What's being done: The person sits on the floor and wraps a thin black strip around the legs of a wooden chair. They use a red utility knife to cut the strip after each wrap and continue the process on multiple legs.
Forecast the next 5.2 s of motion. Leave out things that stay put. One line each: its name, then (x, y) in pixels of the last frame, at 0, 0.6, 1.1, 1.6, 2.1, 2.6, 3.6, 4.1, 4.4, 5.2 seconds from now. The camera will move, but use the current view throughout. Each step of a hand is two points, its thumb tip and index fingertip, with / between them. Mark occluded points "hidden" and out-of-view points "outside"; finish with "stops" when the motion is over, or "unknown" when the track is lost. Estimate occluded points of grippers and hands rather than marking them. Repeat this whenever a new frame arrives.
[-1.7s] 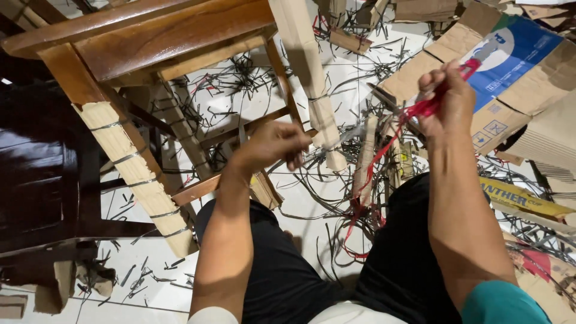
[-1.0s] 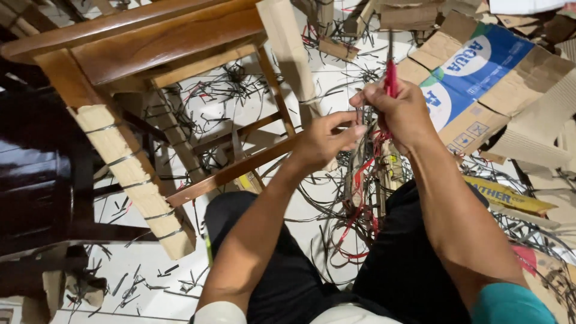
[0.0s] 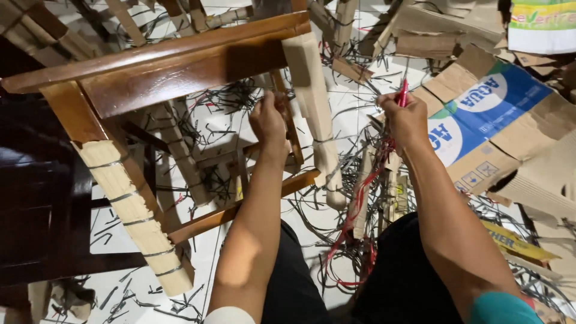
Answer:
red utility knife: (403, 92) (342, 94) (370, 95) (370, 97) (356, 122) (344, 170) (352, 95) (349, 107) (350, 103) (345, 87)
bunch of thin black and red strips: (373, 167) (346, 154) (359, 157) (351, 158) (338, 172) (326, 161) (331, 157) stops
left hand: (272, 91)/(282, 99) (299, 98)/(301, 101) (281, 94)/(285, 88) (307, 96)/(313, 98) (315, 96)/(322, 101) (313, 97)/(319, 103) (316, 101)/(321, 105) (316, 117)/(317, 117) (307, 107)/(306, 102) (307, 96)/(309, 93)
right hand: (380, 99)/(382, 102) (331, 109)/(334, 113) (356, 106)/(356, 109) (351, 105)/(350, 105) (340, 125)/(337, 127) (330, 190)/(324, 198) (329, 103)/(329, 111) (330, 118)/(330, 123) (334, 114)/(332, 114) (325, 87)/(323, 86)

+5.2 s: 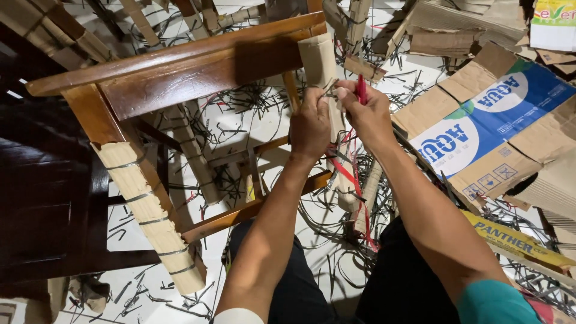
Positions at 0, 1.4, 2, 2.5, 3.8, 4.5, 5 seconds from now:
red utility knife: (362, 89) (369, 89) (373, 82) (382, 82) (343, 111) (357, 102) (356, 92)
left hand: (322, 98)/(324, 95) (319, 102)/(322, 100) (313, 100)/(310, 103) (310, 102)/(309, 105) (311, 103)/(314, 100) (311, 104)/(307, 82) (318, 102)/(315, 95)
right hand: (341, 90)/(338, 88) (349, 93)/(344, 91) (354, 80)/(353, 86) (361, 82)/(360, 87) (323, 116)/(321, 109) (334, 102)/(338, 95) (337, 93)/(335, 98)

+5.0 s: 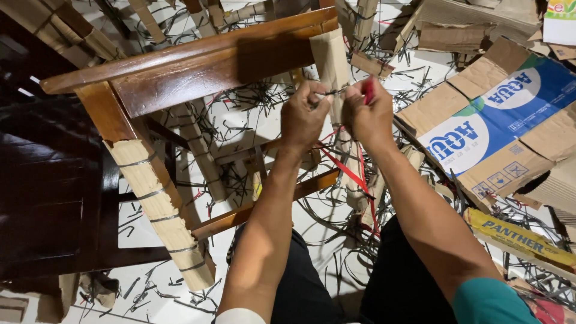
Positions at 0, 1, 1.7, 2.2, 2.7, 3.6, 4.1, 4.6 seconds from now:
red utility knife: (369, 89) (349, 123) (372, 116) (388, 133) (410, 137) (453, 137) (479, 136) (461, 153)
bunch of thin black and red strips: (349, 157) (336, 161) (349, 167) (363, 185) (382, 193) (394, 212) (394, 214) (423, 225)
left hand: (330, 100)/(327, 93) (320, 110)/(320, 112) (315, 106)/(317, 106) (335, 113)/(344, 116) (377, 147)/(377, 139) (349, 248)/(356, 248) (331, 265)/(336, 265) (425, 232)/(430, 216)
right hand: (350, 90)/(347, 96) (350, 138)/(359, 138) (349, 122)/(349, 123) (363, 138)/(363, 137) (389, 136)/(386, 140) (425, 132)/(425, 140) (448, 127)/(460, 140) (434, 144)/(436, 160)

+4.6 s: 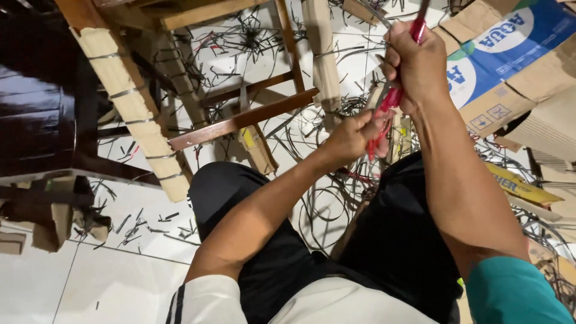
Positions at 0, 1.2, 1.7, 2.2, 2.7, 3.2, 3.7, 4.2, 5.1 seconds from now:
red utility knife: (418, 30) (357, 64) (369, 68) (358, 102) (351, 77) (357, 71) (359, 80) (352, 77) (353, 68)
bunch of thin black and red strips: (383, 117) (363, 115) (355, 127) (338, 142) (345, 134) (343, 133) (347, 138) stops
left hand: (383, 122)/(392, 116) (296, 79)/(299, 81) (330, 84)/(331, 88) (333, 78)/(331, 78) (336, 97)/(333, 104) (328, 93)/(332, 91) (324, 77)/(322, 82) (324, 74)/(315, 76) (333, 85)/(330, 87)
right hand: (392, 24)/(394, 41) (343, 70)/(345, 79) (348, 76)/(351, 84) (331, 105)/(329, 103) (334, 88)/(333, 91) (344, 83)/(340, 81) (345, 86)/(339, 79) (337, 80)/(332, 69) (344, 72)/(351, 79)

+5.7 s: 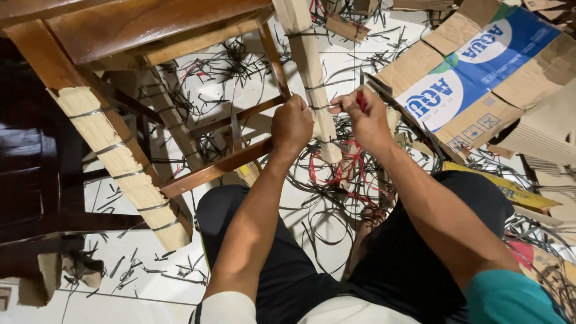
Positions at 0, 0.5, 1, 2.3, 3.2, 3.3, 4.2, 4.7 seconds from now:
red utility knife: (361, 99) (360, 105) (340, 117) (342, 115) (357, 111) (342, 124) (321, 118) (320, 116)
bunch of thin black and red strips: (344, 162) (345, 165) (340, 171) (339, 174) (342, 167) (336, 176) stops
left hand: (308, 110)/(306, 114) (308, 114)/(309, 116) (316, 120)/(319, 121) (312, 119)/(307, 100) (301, 119)/(307, 118) (308, 116)/(311, 123) (306, 120)/(308, 125) (311, 120)/(313, 127)
right hand: (345, 99)/(346, 107) (345, 101)/(342, 110) (326, 120)/(326, 126) (323, 118)/(319, 110) (336, 117)/(337, 123) (322, 127)/(325, 131) (320, 129)/(318, 142) (316, 125)/(314, 139)

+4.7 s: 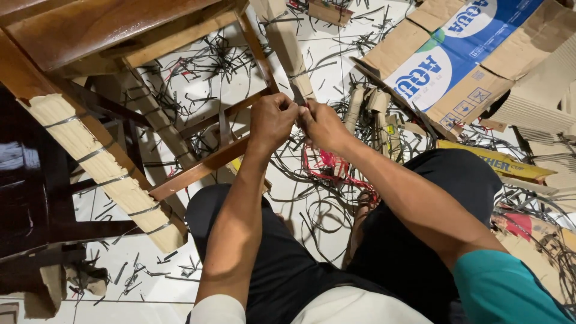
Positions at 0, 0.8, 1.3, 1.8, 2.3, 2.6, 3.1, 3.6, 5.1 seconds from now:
red utility knife: (303, 103) (328, 95) (326, 108) (367, 82) (366, 103) (429, 90) (480, 106) hidden hidden
bunch of thin black and red strips: (322, 164) (321, 164) (317, 169) (339, 166) (342, 178) (369, 174) (410, 181) (345, 170) (323, 169)
left hand: (294, 107)/(297, 115) (294, 100)/(294, 102) (256, 81)/(263, 81) (264, 90)/(278, 93) (280, 107)/(286, 115) (252, 118)/(256, 128) (217, 120)/(221, 121) (165, 145)/(172, 154) (158, 131)/(165, 131)
right hand: (300, 112)/(300, 127) (312, 94)/(305, 103) (303, 116)/(305, 117) (342, 86)/(343, 91) (347, 115)/(345, 115) (410, 90)/(410, 101) (457, 105)/(457, 108) (355, 141)/(356, 142) (265, 173)/(269, 177)

